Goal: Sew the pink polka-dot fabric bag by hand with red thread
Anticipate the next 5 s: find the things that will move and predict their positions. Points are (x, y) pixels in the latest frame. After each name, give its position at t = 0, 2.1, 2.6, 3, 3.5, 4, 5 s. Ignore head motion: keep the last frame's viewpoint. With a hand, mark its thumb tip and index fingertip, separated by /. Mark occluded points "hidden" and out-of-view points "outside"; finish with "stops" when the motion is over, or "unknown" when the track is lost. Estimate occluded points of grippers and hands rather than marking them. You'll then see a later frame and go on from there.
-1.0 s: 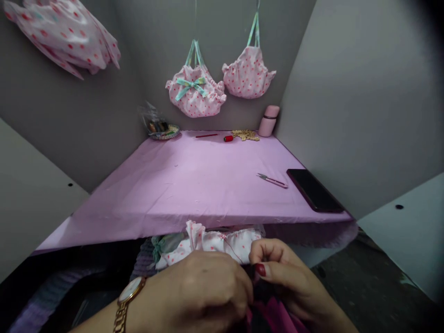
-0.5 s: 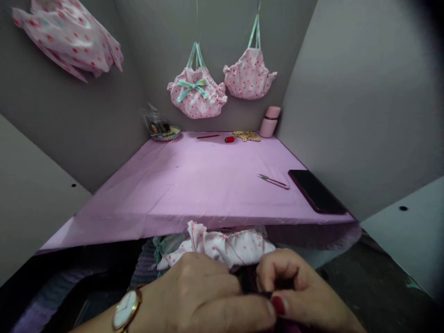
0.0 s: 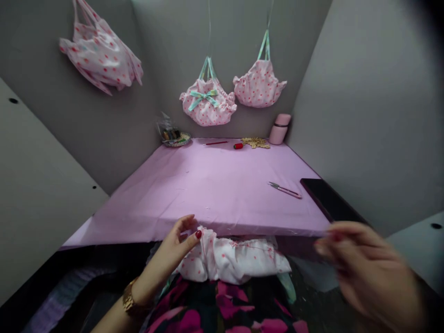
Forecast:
pink polka-dot fabric bag: (232, 259) (234, 255) (235, 254) (240, 258) (228, 270) (232, 263) (236, 263)
sewing needle with red thread: (321, 240) hidden hidden hidden (230, 255) (247, 241) (266, 250)
left hand: (197, 229)/(194, 216) (213, 237)/(216, 242) (210, 236)/(213, 238) (219, 241)/(221, 241) (225, 252)/(223, 260) (218, 247)/(217, 251) (220, 245)/(218, 246)

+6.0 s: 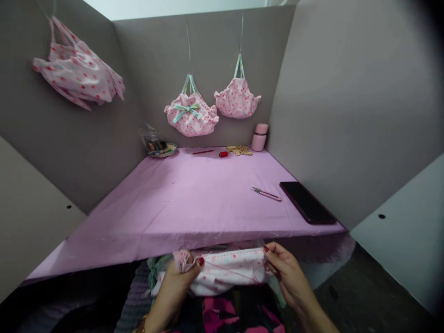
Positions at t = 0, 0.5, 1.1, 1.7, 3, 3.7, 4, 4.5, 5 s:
pink polka-dot fabric bag: (225, 271) (228, 270) (233, 273) (234, 272) (214, 281) (214, 284) (219, 281) (214, 283) (214, 283)
sewing needle with red thread: (264, 253) (259, 254) (255, 256) (270, 249) (220, 271) (217, 267) (229, 258) (217, 265) (216, 266)
left hand: (204, 258)/(193, 267) (207, 254)/(211, 248) (224, 265)/(218, 274) (212, 266)/(209, 273) (209, 263)/(208, 274) (210, 265)/(208, 274) (210, 267)/(210, 272) (211, 264)/(212, 268) (211, 266)/(213, 267)
right hand: (264, 248)/(267, 256) (258, 252)/(260, 262) (255, 253)/(256, 263) (269, 247)/(270, 254) (224, 273)/(225, 281) (219, 267)/(222, 278) (229, 257)/(226, 259) (226, 268)/(216, 269) (226, 271)/(214, 270)

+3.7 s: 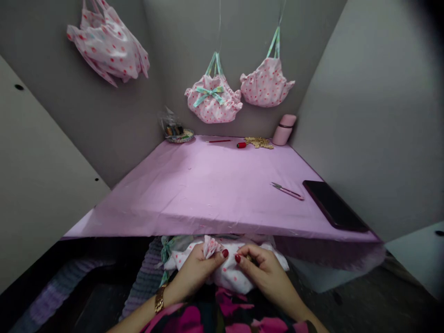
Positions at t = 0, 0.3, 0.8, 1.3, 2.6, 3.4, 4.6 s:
sewing needle with red thread: (234, 255) (247, 248) (235, 253) (234, 254) (232, 257) (233, 258) (231, 251)
right hand: (237, 255)/(238, 266) (248, 248)/(244, 249) (244, 258)/(233, 257) (244, 260)/(231, 257) (240, 262)/(230, 263) (236, 261)/(233, 266) (235, 253)/(229, 240)

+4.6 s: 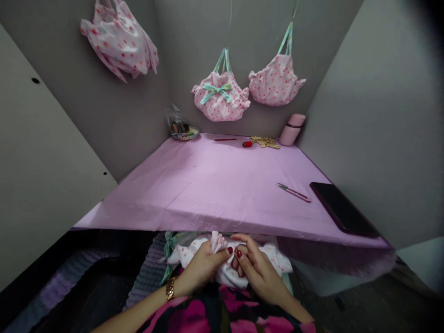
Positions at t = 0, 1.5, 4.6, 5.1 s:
pink polka-dot fabric bag: (229, 268) (243, 259) stops
sewing needle with red thread: (235, 250) (294, 265) hidden hidden
left hand: (234, 251)/(233, 259) (224, 245)/(224, 244) (222, 241)/(222, 244) (220, 241)/(221, 244)
right hand: (239, 251)/(233, 238) (275, 255)/(270, 257) unknown

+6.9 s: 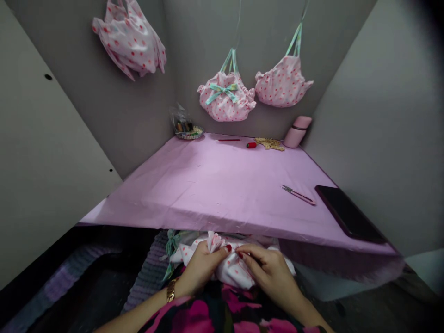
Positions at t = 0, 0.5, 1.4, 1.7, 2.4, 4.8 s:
pink polka-dot fabric bag: (234, 266) (234, 266) (234, 268) (233, 268) (234, 268) (246, 263)
sewing needle with red thread: (237, 252) (236, 251) (237, 252) (236, 253) (237, 253) (281, 240)
right hand: (244, 254)/(232, 252) (244, 255)/(235, 250) (241, 257)/(236, 259) (241, 257)/(237, 261) (240, 256)/(238, 259) (264, 241)/(263, 228)

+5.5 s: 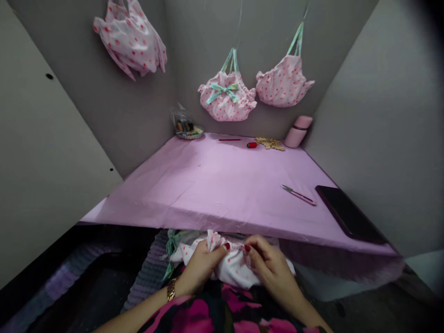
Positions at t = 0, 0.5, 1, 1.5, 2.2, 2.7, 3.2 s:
sewing needle with red thread: (243, 246) (236, 251) stops
left hand: (230, 246)/(229, 248) (231, 247)/(230, 250) (231, 249)/(229, 254) (233, 247)/(228, 252) (235, 249)/(230, 255) (236, 257)/(231, 258) (235, 253)/(235, 260)
right hand: (249, 248)/(246, 253) (244, 255)/(232, 251) (239, 257)/(232, 249) (241, 256)/(235, 256) (240, 254)/(238, 259) (240, 256)/(237, 260) (238, 253)/(235, 253)

